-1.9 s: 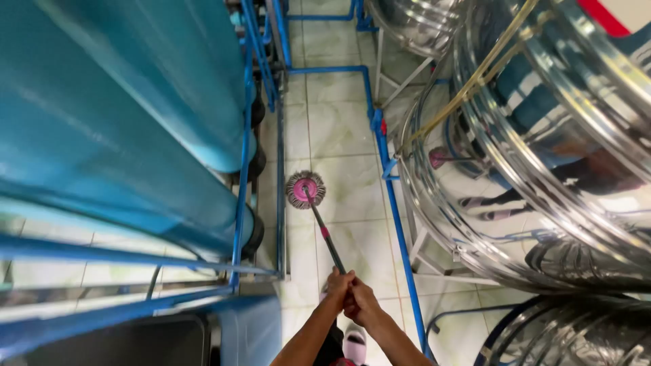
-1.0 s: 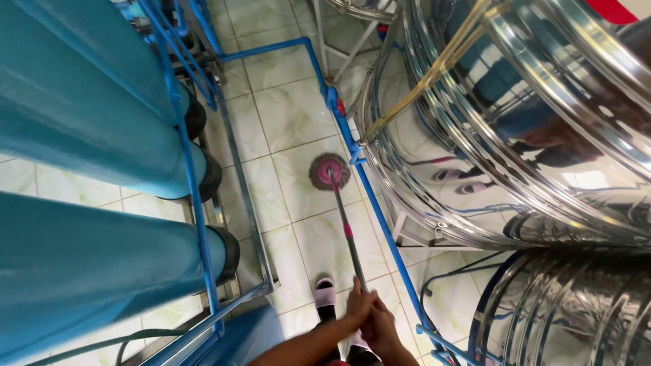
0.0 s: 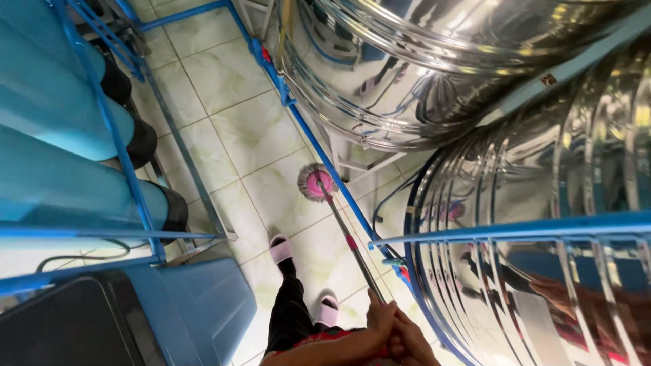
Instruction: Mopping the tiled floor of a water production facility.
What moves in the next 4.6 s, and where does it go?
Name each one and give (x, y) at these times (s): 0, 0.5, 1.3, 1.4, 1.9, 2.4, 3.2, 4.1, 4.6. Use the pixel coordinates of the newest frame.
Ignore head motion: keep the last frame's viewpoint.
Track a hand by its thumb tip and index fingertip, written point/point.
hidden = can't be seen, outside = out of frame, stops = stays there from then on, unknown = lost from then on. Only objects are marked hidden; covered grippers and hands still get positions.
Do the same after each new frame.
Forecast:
pink spin mop with round gray head: (351, 242) (339, 163) (318, 195) (303, 199) (276, 282) (310, 336) (324, 302) (324, 326) (294, 275)
left hand: (394, 302)/(368, 289) (361, 206)/(348, 200) (333, 257)/(323, 236) (316, 254)/(306, 234) (280, 351)/(278, 321) outside outside/(294, 341) outside (285, 348)/(281, 320)
right hand: (391, 313)/(384, 305) (358, 213)/(354, 205) (313, 267)/(315, 255) (295, 261)/(296, 252) (263, 362)/(265, 353) outside outside outside (267, 354)/(264, 348)

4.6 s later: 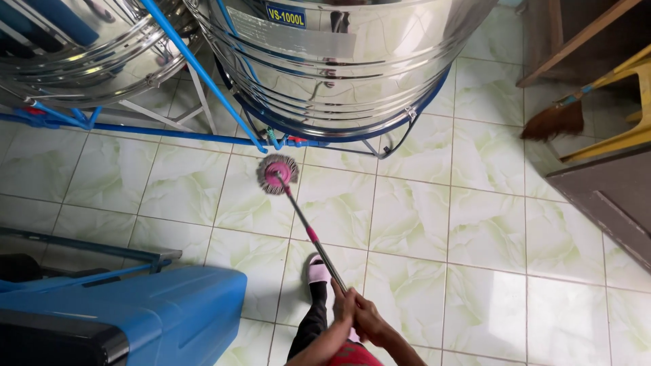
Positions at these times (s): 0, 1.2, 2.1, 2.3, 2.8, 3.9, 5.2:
pink spin mop with round gray head: (311, 234) (436, 245) (488, 206) (523, 224) (546, 193) (472, 305) (413, 233)
left hand: (354, 289)/(331, 278) (462, 311)/(439, 294) (512, 258)/(496, 245) (552, 289)/(548, 294) (572, 248)/(568, 255) (533, 318)/(545, 323) (465, 223)/(481, 223)
right hand: (350, 297)/(342, 299) (460, 325)/(457, 320) (516, 271)/(514, 263) (568, 299)/(558, 291) (588, 249)/(585, 248) outside/(554, 354) (503, 233)/(488, 225)

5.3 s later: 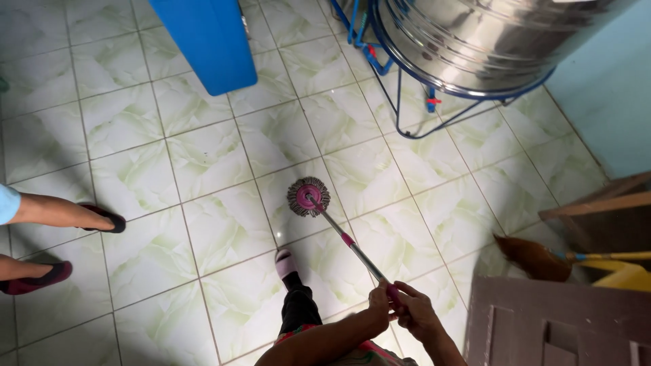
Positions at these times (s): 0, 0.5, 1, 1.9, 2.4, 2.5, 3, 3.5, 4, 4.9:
pink spin mop with round gray head: (347, 239) (286, 213) (276, 160) (274, 134) (258, 182) (254, 171) (262, 161) (264, 131) (269, 109) (249, 70)
left hand: (382, 278)/(395, 288) (315, 236)/(322, 246) (305, 179)/(315, 187) (304, 173)/(311, 177) (294, 212)/(302, 218) (288, 200)/(297, 207) (296, 198)/(301, 206) (288, 165)/(293, 176) (296, 129)/(301, 140) (221, 110)/(225, 121)
right hand: (396, 290)/(393, 284) (315, 245)/(311, 240) (306, 184)/(299, 183) (300, 162)/(296, 160) (296, 215)/(289, 212) (290, 199)/(281, 196) (294, 197)/(291, 195) (285, 167)/(284, 166) (290, 145)/(291, 141) (276, 109)/(272, 106)

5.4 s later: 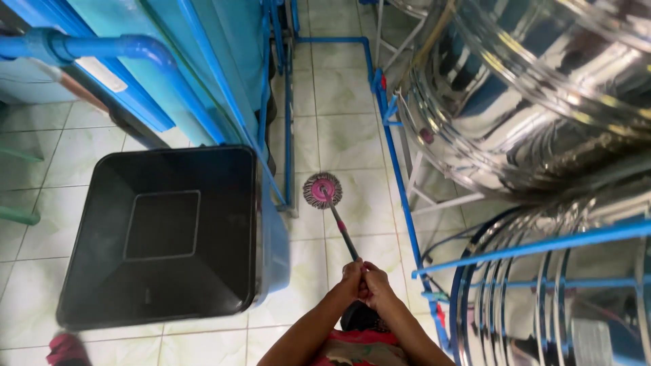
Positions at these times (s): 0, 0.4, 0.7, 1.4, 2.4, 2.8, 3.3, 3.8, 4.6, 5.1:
pink spin mop with round gray head: (341, 226) (368, 211) (372, 203) (366, 185) (398, 183) (425, 150) (426, 158) (379, 224) (376, 154) (368, 194)
left hand: (360, 257)/(363, 271) (385, 239)/(388, 252) (387, 237)/(392, 249) (383, 220)/(387, 231) (412, 233)/(416, 244) (432, 181)/(435, 188) (426, 202)/(435, 212) (403, 277)/(410, 284) (387, 203)/(396, 209) (400, 230)/(410, 234)
right hand: (363, 268)/(361, 261) (389, 249)/(385, 243) (396, 247)/(392, 238) (390, 229)/(387, 222) (418, 236)/(418, 230) (437, 185)/(434, 182) (438, 197)/(436, 195) (411, 276)/(407, 269) (398, 189)/(396, 186) (415, 228)/(410, 226)

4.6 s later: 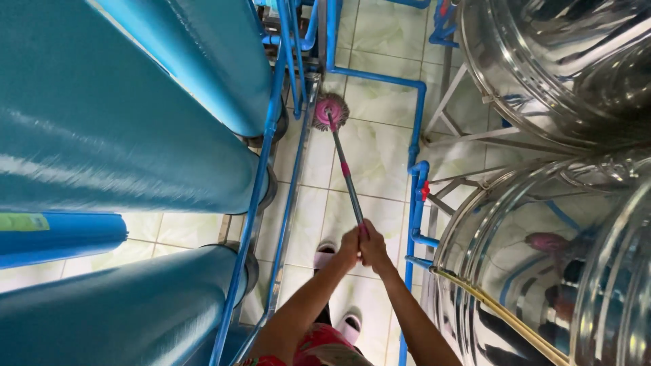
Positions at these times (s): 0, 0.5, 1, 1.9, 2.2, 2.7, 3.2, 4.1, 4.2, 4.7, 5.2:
pink spin mop with round gray head: (345, 169) (331, 218) (329, 189) (330, 209) (334, 209) (318, 247) (316, 222) (321, 241) (316, 223) (364, 286) (377, 230)
left hand: (356, 226)/(365, 234) (367, 259)/(379, 264) (363, 230)/(364, 234) (364, 250)/(359, 258) (366, 257)/(364, 261) (355, 297)/(349, 300) (365, 260)/(366, 264) (361, 287)/(360, 296) (351, 264)/(351, 273) (391, 358)/(390, 361) (381, 275)/(364, 264)
right hand: (362, 226)/(362, 217) (374, 285)/(372, 273) (363, 260)/(360, 236) (368, 273)/(367, 257) (368, 287)/(366, 265) (353, 333)/(354, 315) (366, 286)/(362, 269) (353, 325)/(357, 306) (344, 296)/(346, 282) outside (377, 304)/(380, 295)

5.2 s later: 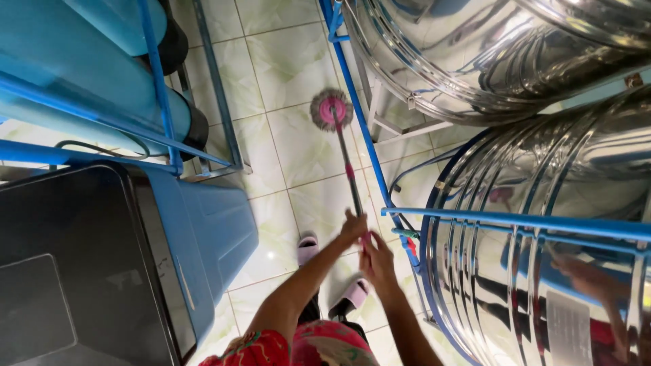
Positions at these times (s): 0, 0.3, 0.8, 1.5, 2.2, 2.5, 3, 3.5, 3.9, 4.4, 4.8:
pink spin mop with round gray head: (350, 171) (353, 148) (393, 231) (362, 221) (318, 224) (326, 210) (278, 151) (302, 211) (323, 264) (209, 243) (241, 252)
left hand: (365, 213)/(346, 210) (368, 198)/(361, 192) (404, 302)/(391, 285) (367, 283)/(379, 272) (357, 291)/(371, 267) (373, 261)/(381, 241) (329, 195)/(322, 174) (356, 259)/(355, 235) (398, 290)/(390, 280) (277, 242)/(259, 231) (317, 271)/(293, 250)
right hand: (369, 237)/(369, 229) (371, 202)/(371, 193) (404, 322)/(408, 308) (366, 297)/(370, 281) (367, 293)/(368, 278) (382, 264)/(381, 250) (326, 186)/(323, 183) (361, 257)/(356, 249) (403, 292)/(399, 285) (270, 264)/(265, 252) (312, 281)/(306, 263)

